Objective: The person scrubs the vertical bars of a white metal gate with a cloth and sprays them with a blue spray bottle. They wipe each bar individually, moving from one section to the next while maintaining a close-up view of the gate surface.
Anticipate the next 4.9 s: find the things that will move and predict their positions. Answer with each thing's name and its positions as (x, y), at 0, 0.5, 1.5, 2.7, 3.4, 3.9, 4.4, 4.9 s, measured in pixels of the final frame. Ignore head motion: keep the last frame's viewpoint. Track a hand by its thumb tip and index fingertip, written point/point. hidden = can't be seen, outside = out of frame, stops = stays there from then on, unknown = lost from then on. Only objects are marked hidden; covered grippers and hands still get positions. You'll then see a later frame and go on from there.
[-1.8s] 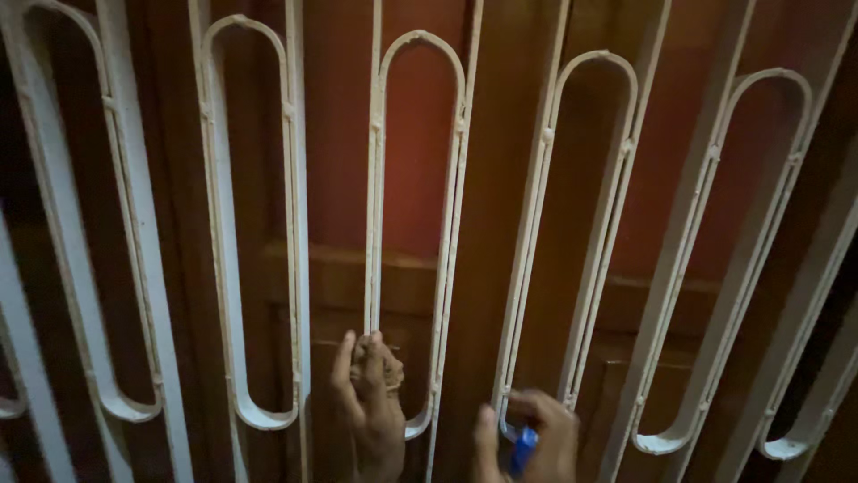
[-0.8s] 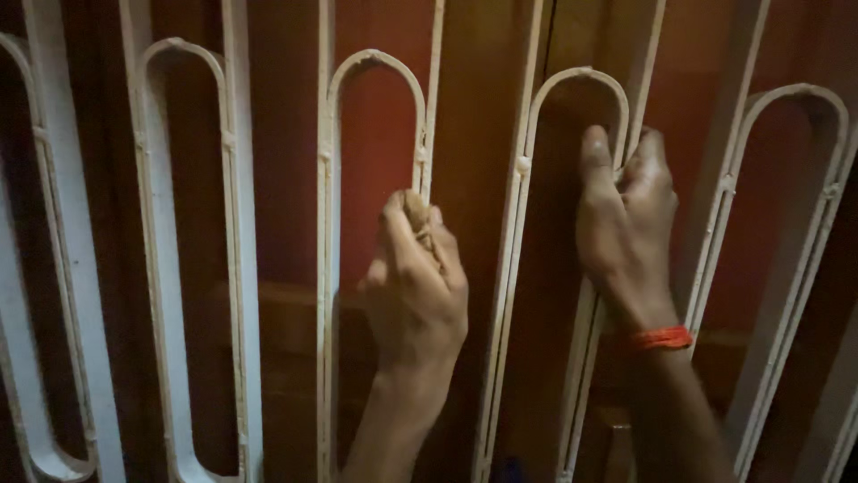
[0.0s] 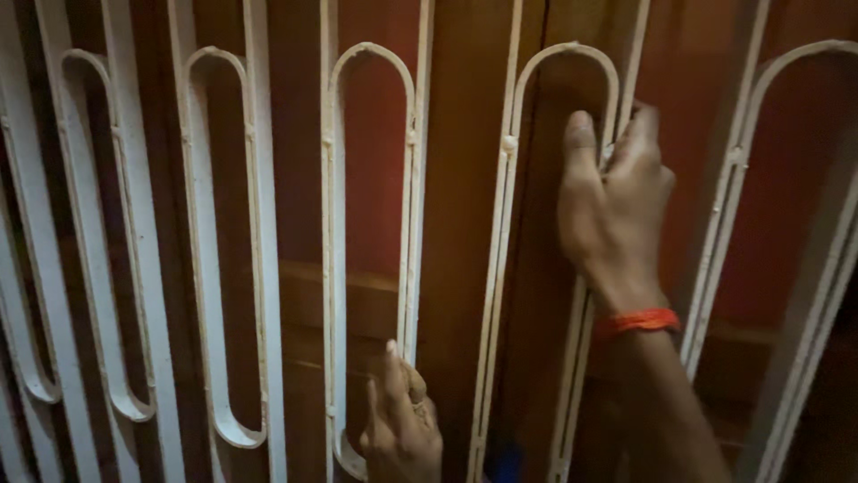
tan cleaning cloth: (417, 389) (418, 196) (410, 212) (409, 266) (421, 232) (418, 312) (410, 446) (416, 367)
left hand: (413, 380)/(387, 352) (415, 192)/(393, 138) (425, 222)/(388, 175) (390, 223)/(389, 189) (381, 193)/(419, 232) (388, 274)/(427, 304) (380, 379)/(417, 409) (394, 350)/(391, 331)
right hand: (584, 108)/(605, 116) (577, 110)/(591, 143) (580, 115)/(596, 136) (574, 121)/(589, 136) (570, 121)/(590, 134) (577, 120)/(593, 141) (580, 127)/(614, 123) (578, 129)/(603, 128)

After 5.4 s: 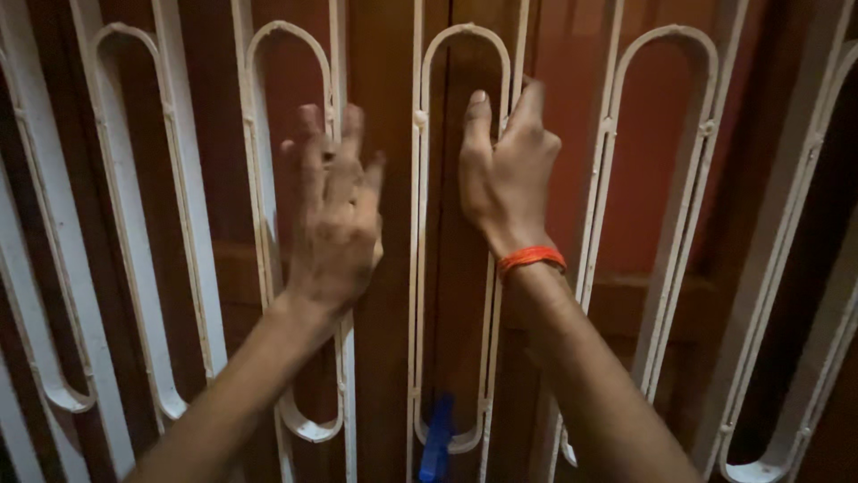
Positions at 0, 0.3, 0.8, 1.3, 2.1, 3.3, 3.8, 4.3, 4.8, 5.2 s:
tan cleaning cloth: (357, 239) (357, 181) (358, 145) (360, 105) hidden (254, 179) (262, 208) (270, 234) (278, 259) (297, 216)
left hand: (370, 183)/(371, 167) (379, 279)/(355, 249) (383, 382)/(355, 387) (361, 118)/(363, 59) (296, 6)/(305, 18) (276, 196)/(256, 139) (291, 263)/(264, 220) (303, 343)/(275, 306) (289, 225)/(256, 202) (297, 150)/(287, 181)
right hand: (483, 92)/(501, 99) (486, 94)/(510, 94) (485, 93)/(509, 93) (479, 84)/(496, 95) (483, 93)/(505, 93) (483, 102)/(507, 111) (487, 106)/(529, 87) (491, 111)/(519, 101) (485, 108)/(523, 96) (486, 103)/(518, 90)

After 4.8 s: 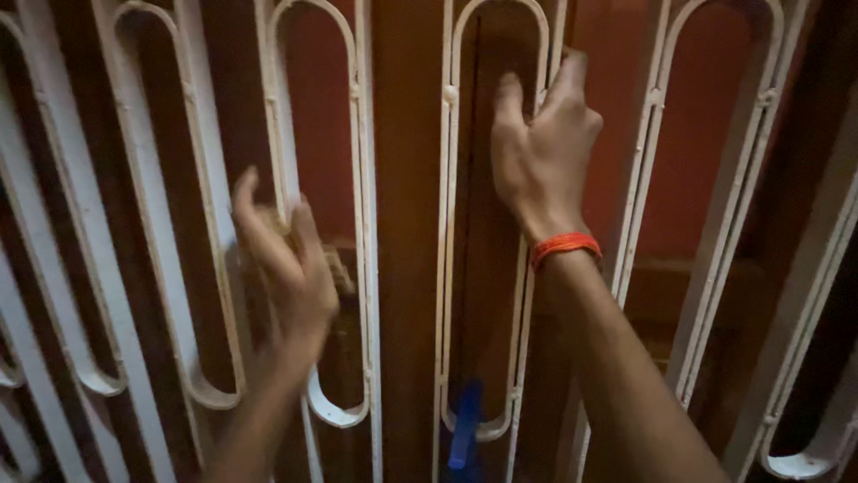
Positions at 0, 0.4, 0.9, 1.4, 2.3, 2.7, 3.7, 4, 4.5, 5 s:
tan cleaning cloth: (288, 241) (308, 195) (295, 249) (298, 268) (303, 281) (311, 354) (309, 235) (307, 216) (327, 357) (326, 348)
left hand: (298, 205)/(264, 180) (306, 123)/(296, 157) (321, 204)/(315, 226) (307, 230)/(276, 197) (306, 263)/(255, 226) (315, 350)/(276, 316) (293, 215)/(235, 178) (309, 210)/(245, 142) (327, 358)/(293, 321) (328, 332)/(284, 291)
right hand: (515, 71)/(559, 56) (517, 64)/(554, 49) (517, 62)/(567, 37) (511, 67)/(539, 65) (517, 75)/(551, 44) (509, 66)/(532, 63) (514, 74)/(536, 75) (516, 70)/(523, 110) (520, 76)/(540, 102) (529, 74)/(590, 10)

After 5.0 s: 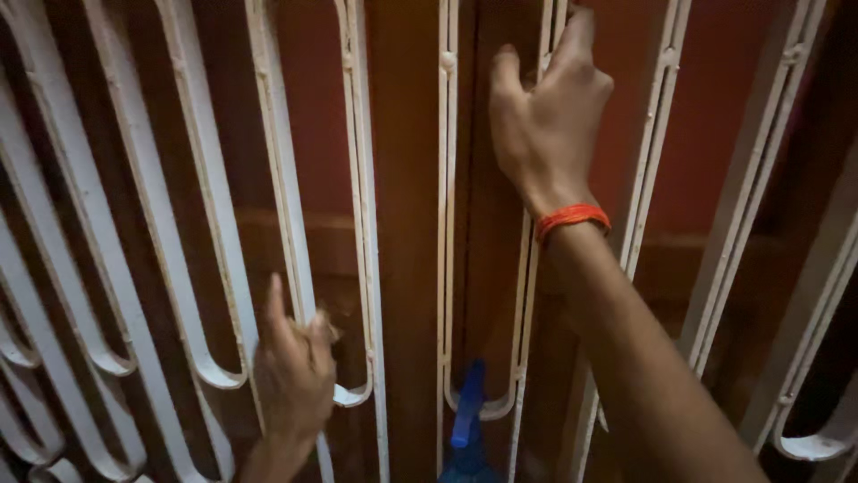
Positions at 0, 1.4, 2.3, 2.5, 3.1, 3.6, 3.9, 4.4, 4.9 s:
tan cleaning cloth: (319, 333) (320, 331) (306, 236) (277, 115) (309, 170) (313, 177) (301, 155) (312, 168) (306, 142)
left hand: (321, 316)/(276, 277) (319, 327)/(318, 299) (309, 233)/(250, 174) (294, 98)/(219, 37) (322, 146)/(277, 118) (325, 156)/(302, 144) (300, 156)/(248, 114) (297, 179)/(248, 111) (291, 65)/(259, 35)
right hand: (519, 50)/outside (507, 53)/(551, 1) (516, 52)/(560, 15) (518, 57)/outside (523, 61)/(544, 74) (526, 65)/(552, 65) (525, 57)/(546, 82) (523, 61)/(558, 27) (520, 69)/(567, 11)

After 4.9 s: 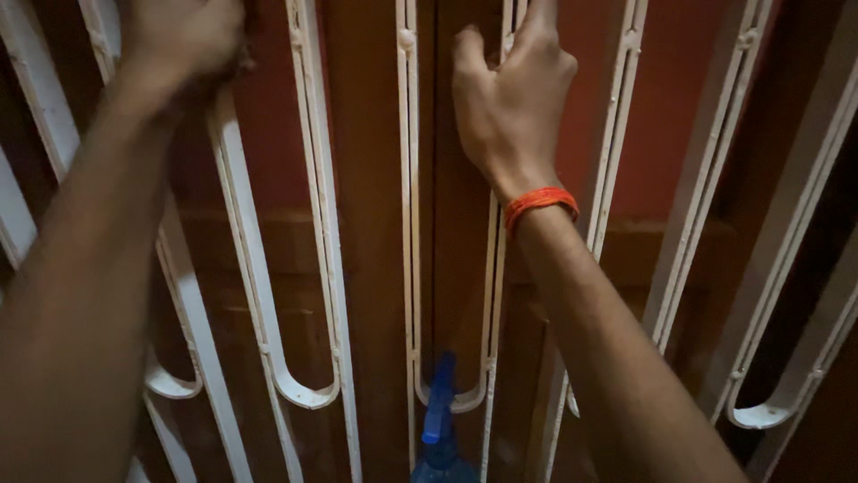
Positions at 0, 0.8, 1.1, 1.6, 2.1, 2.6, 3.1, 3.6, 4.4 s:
tan cleaning cloth: (251, 115) (239, 70) (245, 121) (235, 147) (224, 150) (241, 118) (266, 190) (266, 223) (271, 260)
left hand: (228, 28)/outside (233, 82)/(225, 64) (266, 101)/(237, 98) (260, 114)/(232, 104) (228, 117)/(232, 101) (250, 115)/(249, 127) (260, 153)/(256, 161) (275, 234)/(236, 199) (301, 262)/(266, 244)
right hand: (478, 31)/outside (482, 21)/outside (487, 17)/outside (492, 18)/outside (487, 15)/outside (486, 35)/outside (404, 19)/outside outside outside

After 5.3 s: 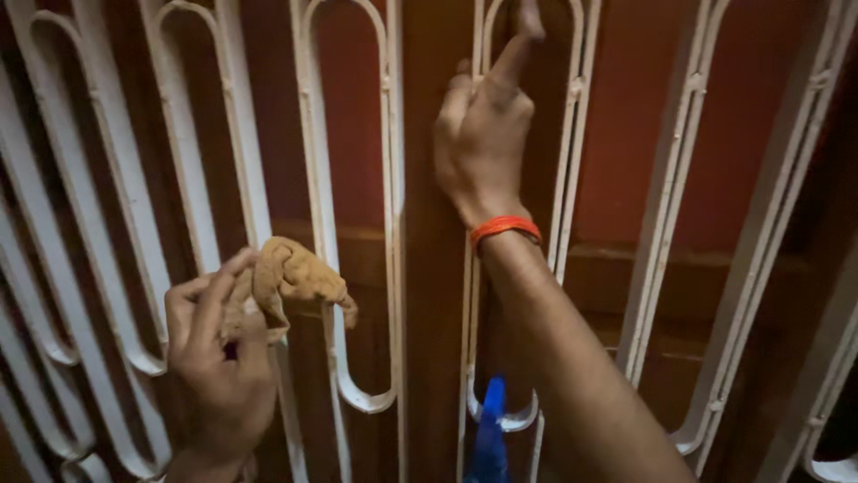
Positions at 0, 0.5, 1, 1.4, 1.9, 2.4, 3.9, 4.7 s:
tan cleaning cloth: (288, 282) (296, 254) (375, 178) (392, 177) (390, 102) hidden (404, 172) (396, 202)
left hand: (248, 312)/(242, 276) (284, 237)/(234, 229) (382, 177)/(367, 148) (408, 166)/(358, 121) (407, 97)/(397, 47) (410, 169)/(411, 134) (415, 146)/(419, 139) (405, 193)/(379, 181)
right hand: (470, 68)/(509, 16) (474, 74)/(522, 3) (468, 79)/(520, 5) (468, 80)/(518, 11) (468, 93)/(525, 30) (478, 86)/(535, 22) (469, 55)/(473, 92) (476, 56)/(472, 105)

